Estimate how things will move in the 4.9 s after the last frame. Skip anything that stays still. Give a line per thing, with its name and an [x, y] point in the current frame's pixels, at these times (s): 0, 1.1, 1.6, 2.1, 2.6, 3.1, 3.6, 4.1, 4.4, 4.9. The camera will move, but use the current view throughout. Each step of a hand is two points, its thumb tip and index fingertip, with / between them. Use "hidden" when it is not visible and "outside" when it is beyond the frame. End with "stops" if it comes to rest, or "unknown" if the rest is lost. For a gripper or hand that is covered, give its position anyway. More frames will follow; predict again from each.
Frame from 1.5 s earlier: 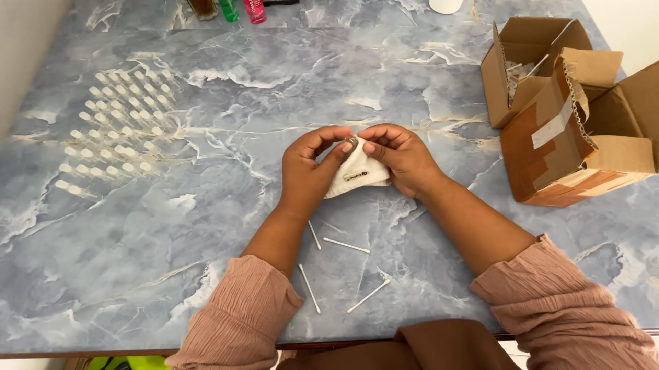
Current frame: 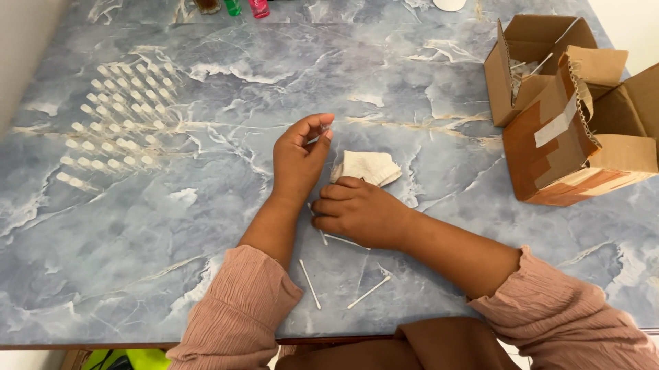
small clear glass vial: [317, 135] [336, 144] [332, 139] [341, 145] stops
white cotton swab: [318, 225] [357, 139] [352, 136] [352, 146] [351, 145] [357, 142] [355, 145] [353, 150] [357, 143] [353, 148]
left hand: [328, 134]/[330, 117] [350, 146]/[350, 131] [340, 144]/[338, 127] [345, 150]/[344, 125] [344, 148]/[343, 124] [346, 150]/[345, 128] [347, 150]/[347, 129] [343, 150]/[344, 130] [341, 148]/[339, 126] [349, 153]/[347, 131]
right hand: [319, 221]/[316, 222] [381, 137]/[374, 139] [370, 138]/[366, 132] [366, 143]/[359, 138] [367, 147]/[363, 123] [373, 140]/[367, 115] [368, 147]/[365, 114] [368, 155]/[365, 114] [370, 149]/[378, 105] [366, 151]/[366, 113]

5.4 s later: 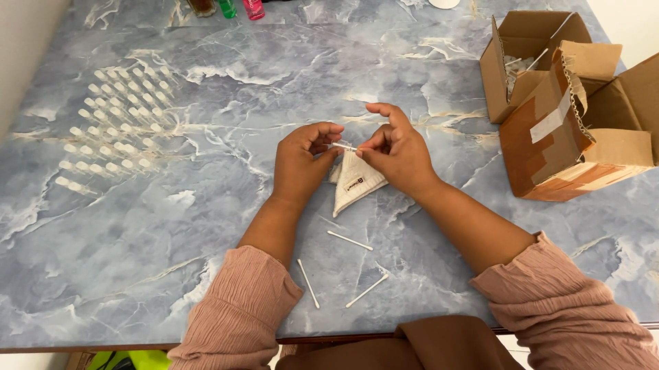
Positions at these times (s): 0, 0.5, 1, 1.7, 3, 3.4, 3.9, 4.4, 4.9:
small clear glass vial: [331, 145] [331, 146] [333, 145] [327, 138] [342, 129] stops
white cotton swab: [348, 147] [355, 143] [352, 148] [357, 140] [334, 197] stops
left hand: [342, 150]/[340, 129] [339, 149]/[336, 128] [343, 150]/[343, 131] [333, 143]/[330, 121] [335, 138]/[338, 120] [336, 139]/[339, 118] [336, 140]/[338, 118] [335, 141]/[336, 118] [332, 149]/[336, 148]
right hand: [361, 152]/[368, 108] [367, 144]/[359, 116] [364, 154]/[359, 121] [371, 144]/[378, 109] [352, 156]/[347, 126] [350, 156]/[350, 126] [350, 157]/[351, 125] [350, 156]/[352, 127] [353, 167]/[357, 160]

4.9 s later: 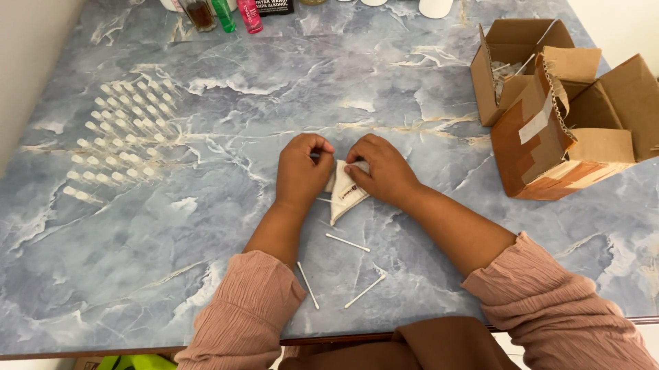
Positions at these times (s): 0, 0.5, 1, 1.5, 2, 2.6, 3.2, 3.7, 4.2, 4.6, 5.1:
left hand: [327, 152]/[331, 151] [343, 165]/[344, 165] [339, 129]/[352, 124] [507, 63]/[523, 64] [502, 95]/[503, 82] [509, 75]/[507, 77] [511, 76]/[507, 75] [509, 78]/[505, 75] [516, 75]/[510, 63] [502, 72]/[503, 75] [515, 45]/[519, 37]
right hand: [348, 170]/[352, 162] [348, 172]/[351, 168] [472, 95]/[472, 84] [567, 11]/[571, 6] [518, 96]/[520, 89] [519, 87]/[510, 86] [517, 90]/[512, 91] [509, 90]/[512, 90] [510, 91]/[512, 92] [509, 81]/[506, 82] [539, 38]/[531, 44]

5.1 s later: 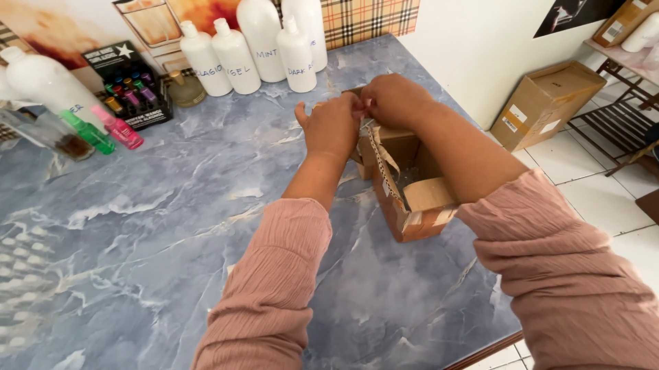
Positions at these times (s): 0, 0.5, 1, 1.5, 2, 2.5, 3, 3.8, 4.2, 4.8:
small white spray cap with tube: hidden [269, 185] [228, 264] [221, 264] [210, 260] [220, 267] [222, 266] [225, 269] [217, 266] [219, 266]
left hand: [353, 117]/[354, 109] [262, 192]/[260, 188] [225, 274]/[223, 260] [221, 269]/[216, 252] [211, 265]/[205, 250] [226, 271]/[225, 258] [227, 272]/[224, 260] [229, 273]/[226, 262] [219, 270]/[215, 258] [220, 271]/[216, 259]
right hand: [370, 107]/[369, 111] [284, 177]/[294, 171] [242, 262]/[242, 258] [245, 272]/[243, 259] [248, 266]/[250, 263] [248, 258]/[246, 254] [236, 266]/[231, 256] [236, 269]/[235, 262] stops

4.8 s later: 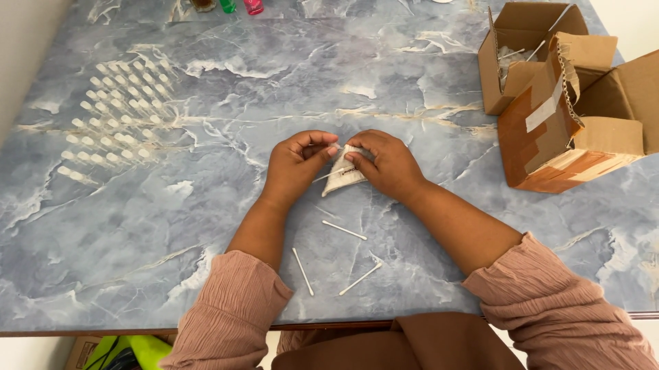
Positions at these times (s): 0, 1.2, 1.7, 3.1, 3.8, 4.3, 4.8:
folded white cloth: [345, 171] [346, 166] [363, 156] [353, 184] stops
white cotton swab: [331, 174] [331, 174] [320, 187] [345, 145] [345, 148] [372, 156] [343, 207]
left hand: [336, 150]/[334, 138] [336, 147]/[330, 122] [329, 142]/[327, 121] [335, 145]/[333, 127] [342, 152]/[340, 133] [331, 145]/[329, 123] [329, 143]/[327, 125]
right hand: [349, 154]/[347, 149] [349, 154]/[350, 138] [330, 185]/[330, 178] [358, 146]/[357, 139] [358, 142]/[357, 144] [359, 158]/[358, 161] [345, 169]/[336, 154]

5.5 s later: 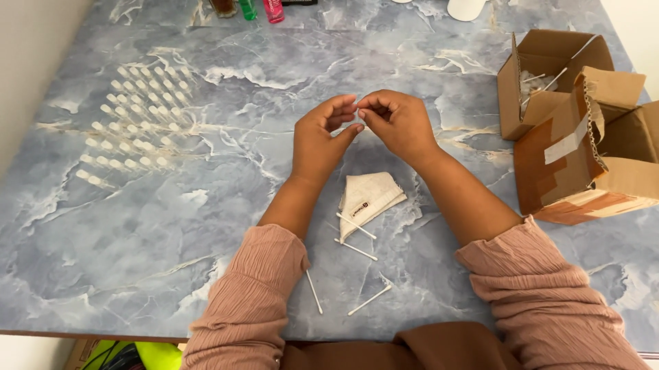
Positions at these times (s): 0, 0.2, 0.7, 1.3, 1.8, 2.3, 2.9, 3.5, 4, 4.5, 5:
small clear glass vial: [357, 125] [357, 125] [357, 135] [355, 136] [361, 119] [399, 96] [387, 114] [396, 114] [397, 117] [384, 134] [383, 127]
small white spray cap with tube: [358, 110] [359, 114] [357, 125] [355, 128] [361, 109] [396, 81] [383, 96] [391, 96] [392, 101] [381, 120] [381, 114]
left hand: [363, 126]/[354, 97] [358, 145]/[350, 108] [358, 142]/[356, 125] [356, 143]/[356, 130] [363, 130]/[362, 113] [360, 115]/[365, 99] [370, 120]/[375, 107] [373, 125]/[384, 91] [374, 125]/[382, 98] [382, 142]/[378, 111] [380, 136]/[374, 107]
right hand: [363, 112]/[360, 108] [362, 115]/[360, 111] [360, 126]/[355, 123] [363, 126]/[355, 127] [359, 131]/[357, 103] [390, 105]/[396, 74] [379, 124]/[381, 85] [388, 123]/[392, 89] [394, 117]/[392, 93] [381, 139]/[380, 113] [376, 139]/[381, 107]

